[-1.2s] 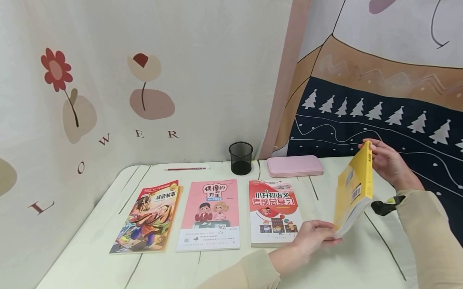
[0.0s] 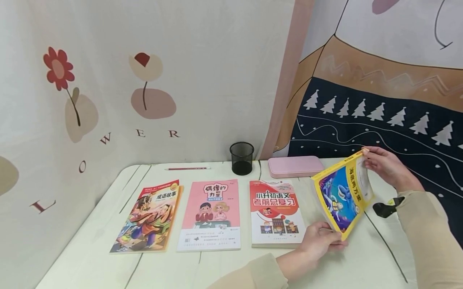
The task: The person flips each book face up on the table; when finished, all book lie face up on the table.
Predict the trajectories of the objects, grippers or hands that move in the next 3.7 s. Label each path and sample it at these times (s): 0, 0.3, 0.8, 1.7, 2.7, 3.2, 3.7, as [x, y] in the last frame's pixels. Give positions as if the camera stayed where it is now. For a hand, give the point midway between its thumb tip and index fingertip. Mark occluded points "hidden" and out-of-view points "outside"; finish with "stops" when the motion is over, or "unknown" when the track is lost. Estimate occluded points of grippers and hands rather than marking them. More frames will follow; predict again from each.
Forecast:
yellow book with underwater cover: [344, 193] [345, 197] [344, 203] [345, 211] [347, 215] [348, 215] hidden
left hand: [334, 231] [337, 233] [331, 231] [344, 247] [334, 233] [310, 212] unknown
right hand: [358, 151] [357, 156] [353, 165] unknown

